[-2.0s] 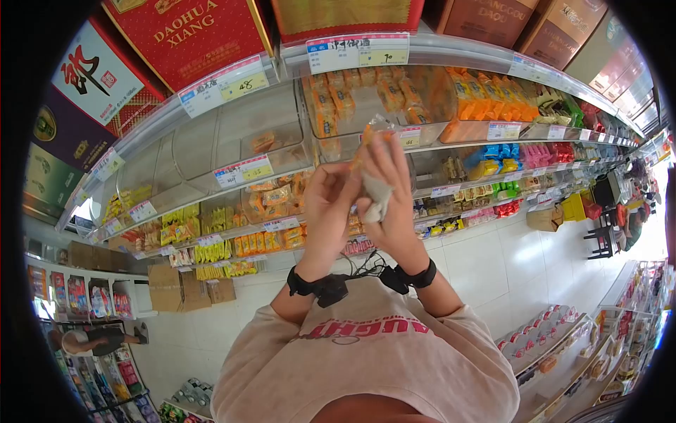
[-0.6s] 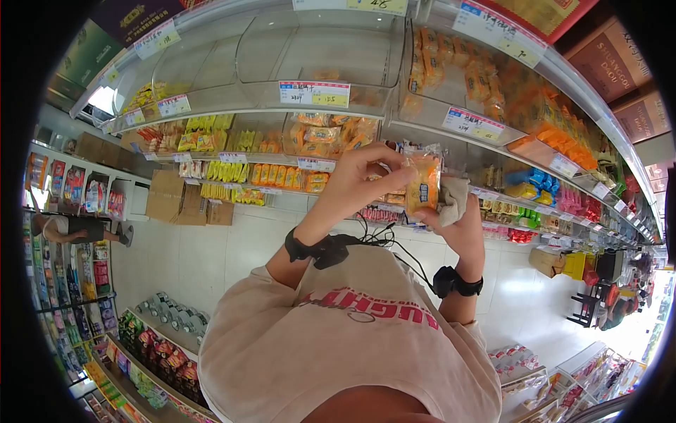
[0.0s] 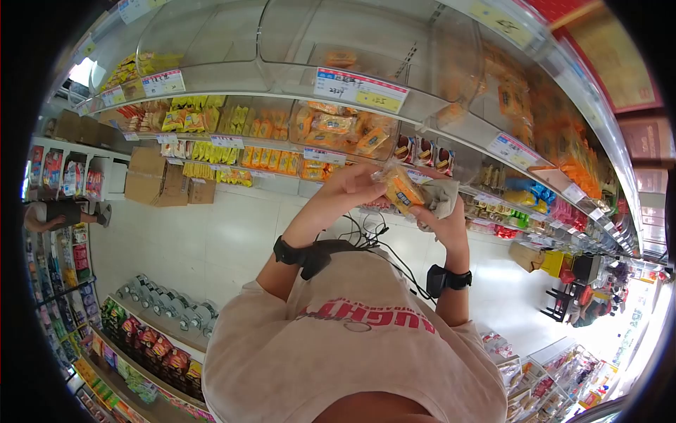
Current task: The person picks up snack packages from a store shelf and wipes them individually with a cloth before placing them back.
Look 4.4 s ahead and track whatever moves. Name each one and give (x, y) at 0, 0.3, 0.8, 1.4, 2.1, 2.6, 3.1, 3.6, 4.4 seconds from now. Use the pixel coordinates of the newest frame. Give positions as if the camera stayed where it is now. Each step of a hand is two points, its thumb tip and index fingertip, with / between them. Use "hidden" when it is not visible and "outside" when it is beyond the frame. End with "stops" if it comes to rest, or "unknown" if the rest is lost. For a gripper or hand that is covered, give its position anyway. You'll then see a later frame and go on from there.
gray cloth: (440, 199) (410, 189) (372, 137) (375, 141) (400, 170) (496, 209) (563, 125) (528, 101) (525, 106)
orange snack packet: (401, 188) (371, 182) (345, 131) (360, 127) hidden hidden hidden hidden hidden
left hand: (384, 185)/(391, 172) (352, 173)/(364, 165) (340, 144)/(328, 131) (357, 148)/(351, 142) (380, 134)/(378, 122) (396, 140)/(392, 133) (536, 138)/(539, 132) (518, 113)/(505, 104) (508, 119)/(523, 96)
right hand: (407, 211)/(420, 173) (384, 198)/(394, 163) (373, 152)/(375, 120) (373, 156)/(384, 126) (399, 190)/(405, 160) (482, 225)/(493, 189) (555, 123)/(566, 114) (523, 116)/(523, 113) (512, 118)/(509, 110)

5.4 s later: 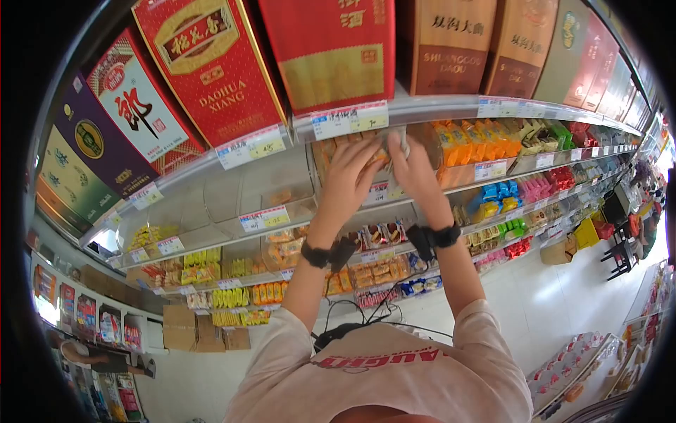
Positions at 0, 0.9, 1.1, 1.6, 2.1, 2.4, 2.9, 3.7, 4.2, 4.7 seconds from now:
gray cloth: (399, 142) (433, 213) (432, 214) (443, 204) (412, 211) (403, 207) (399, 232) (420, 242) (426, 223) (413, 226)
orange snack packet: (373, 154) (381, 225) (382, 232) (386, 226) (383, 218) (377, 212) (373, 218) (378, 240) (401, 212) (387, 234)
left hand: (380, 162)/(377, 142) (397, 240)/(394, 201) (396, 243)/(394, 207) (393, 241)/(385, 209) (396, 233)/(384, 201) (387, 229)/(375, 201) (371, 227)/(361, 203) (370, 242)/(373, 212) (390, 240)/(381, 211) (389, 229)/(387, 209)
right hand: (391, 137)/(388, 140) (419, 206)/(414, 207) (413, 214)/(414, 212) (443, 197)/(435, 188) (417, 223)/(404, 186) (395, 219)/(392, 198) (377, 235)/(387, 230) (402, 239)/(404, 244) (410, 220)/(400, 206) (400, 225)/(396, 223)

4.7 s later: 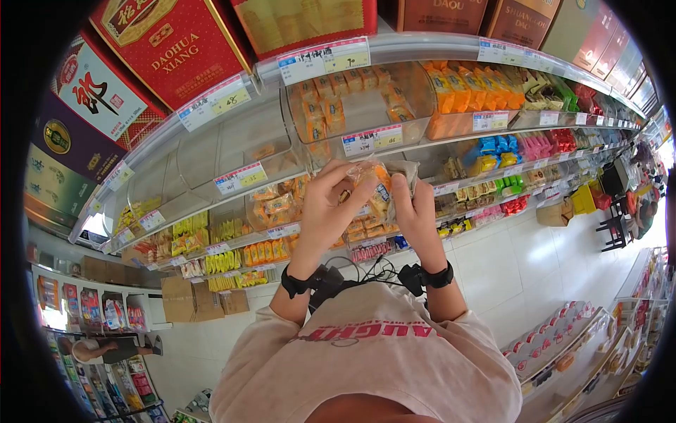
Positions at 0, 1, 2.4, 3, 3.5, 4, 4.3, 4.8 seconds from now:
gray cloth: (402, 180) (397, 182) (422, 162) (390, 188) (400, 184) (413, 175) (394, 174) (408, 191)
orange snack packet: (374, 188) (353, 159) (375, 164) (360, 174) (364, 179) (360, 167) (373, 166) (371, 169)
left hand: (374, 183)/(373, 160) (350, 165)/(333, 141) (362, 184)/(351, 148) (370, 184)/(338, 140) (366, 185)/(338, 141) (355, 176)/(341, 150) (376, 187)/(364, 153) (362, 190)/(347, 145)
right hand: (387, 178)/(383, 176) (389, 172)/(384, 179) (438, 156)/(423, 151) (375, 184)/(372, 153) (377, 202)/(372, 166) (391, 181)/(387, 147) (382, 176)/(384, 137) (397, 175)/(385, 166)

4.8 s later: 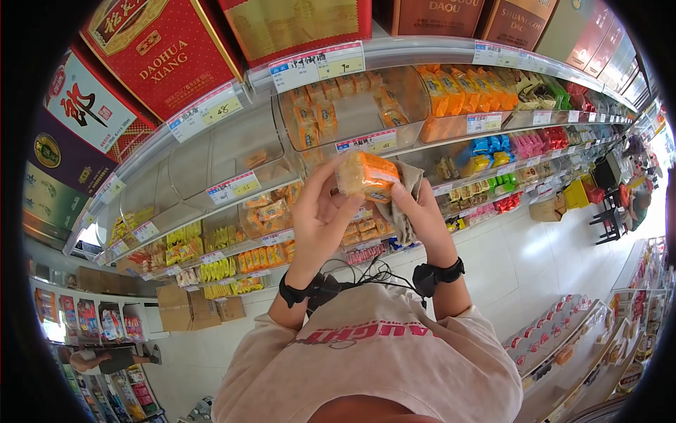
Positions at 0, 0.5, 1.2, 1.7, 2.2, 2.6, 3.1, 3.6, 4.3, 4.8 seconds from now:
gray cloth: (405, 198) (424, 197) (407, 192) (408, 211) (410, 195) (410, 192) (419, 208) (410, 205) (303, 209) (290, 209)
orange snack packet: (368, 177) (372, 193) (375, 178) (378, 184) (367, 176) (384, 190) (380, 198) (365, 204) (283, 213) (275, 212)
left hand: (358, 199)/(343, 154) (363, 211)/(352, 159) (377, 199)/(368, 162) (367, 202)/(368, 169) (368, 199)/(340, 146) (382, 210)/(372, 170) (369, 223)/(355, 170) (353, 219)/(346, 179) (289, 222)/(279, 207) (281, 221)/(274, 213)
right hand: (394, 182)/(380, 172) (402, 185)/(400, 181) (388, 189)/(391, 152) (406, 164)/(379, 177) (392, 181)/(386, 157) (387, 189)/(393, 151) (414, 172)/(398, 178) (388, 192)/(393, 198) (295, 220)/(302, 199) (296, 217)/(285, 200)

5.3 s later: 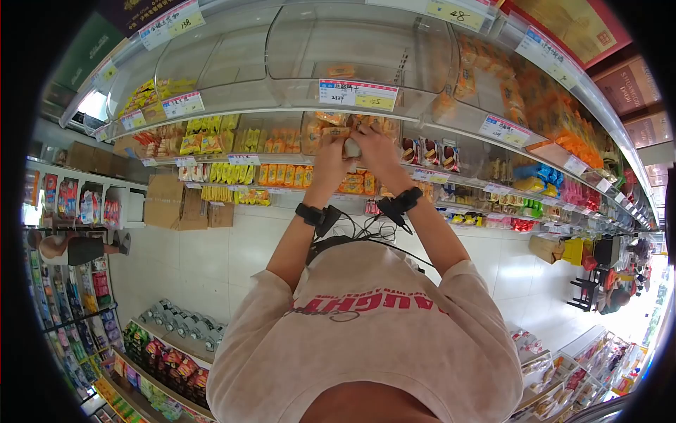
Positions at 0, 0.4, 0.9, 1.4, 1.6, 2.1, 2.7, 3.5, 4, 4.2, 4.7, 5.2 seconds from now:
gray cloth: (352, 148) (385, 150) (554, 144) (500, 79) (497, 78) (509, 85) (569, 128) (542, 175) (536, 175) (541, 166) (526, 182) (518, 178)
orange snack packet: (476, 80) (476, 80) (476, 80) hidden hidden hidden (517, 79) (524, 174) (503, 166) (514, 163) (509, 168) (512, 158)
left hand: (353, 156)/(346, 140) (354, 154)/(352, 153) (494, 117)/(502, 110) (488, 95)/(475, 82) (490, 98)/(482, 85) (489, 91)/(497, 58) (502, 89)/(516, 72) (507, 202)/(535, 170) (489, 181)/(506, 146) (503, 170)/(503, 145) (509, 178)/(505, 147) (486, 171)/(493, 141)
right hand: (361, 154)/(355, 140) (374, 155)/(383, 146) (551, 128)/(545, 114) (499, 85)/(495, 89) (497, 86)/(491, 89) (511, 94)/(512, 76) (564, 126)/(569, 104) (536, 163)/(532, 153) (531, 159)/(521, 150) (556, 161)/(539, 138) (532, 159)/(516, 151) (550, 166)/(526, 132)

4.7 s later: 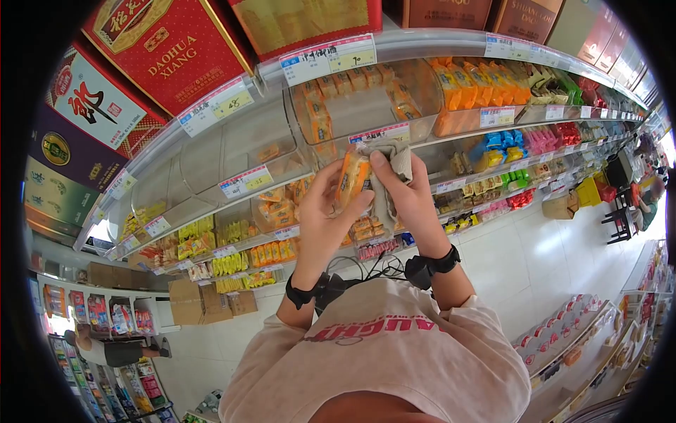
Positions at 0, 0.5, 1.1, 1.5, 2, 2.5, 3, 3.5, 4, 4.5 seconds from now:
gray cloth: (391, 178) (379, 180) (396, 181) (390, 184) (373, 184) (376, 194) (384, 205) (392, 198) (402, 181) (426, 164)
orange snack packet: (353, 179) (359, 166) (364, 175) (361, 182) (362, 186) (343, 183) (350, 192) (347, 181) (358, 180) (385, 181)
left hand: (363, 186)/(351, 161) (353, 190)/(344, 161) (358, 198)/(353, 163) (356, 185)/(353, 161) (353, 183)/(354, 178) (311, 173)/(315, 169) (343, 180)/(339, 160) (343, 179)/(339, 159) (352, 189)/(336, 169) (382, 204)/(368, 169)
right hand: (376, 155)/(368, 156) (403, 147)/(372, 132) (387, 156)/(375, 152) (371, 171)/(368, 161) (355, 192)/(363, 154) (343, 212)/(354, 181) (359, 221)/(365, 190) (369, 197)/(369, 193) (380, 180)/(376, 182) (426, 156)/(404, 140)

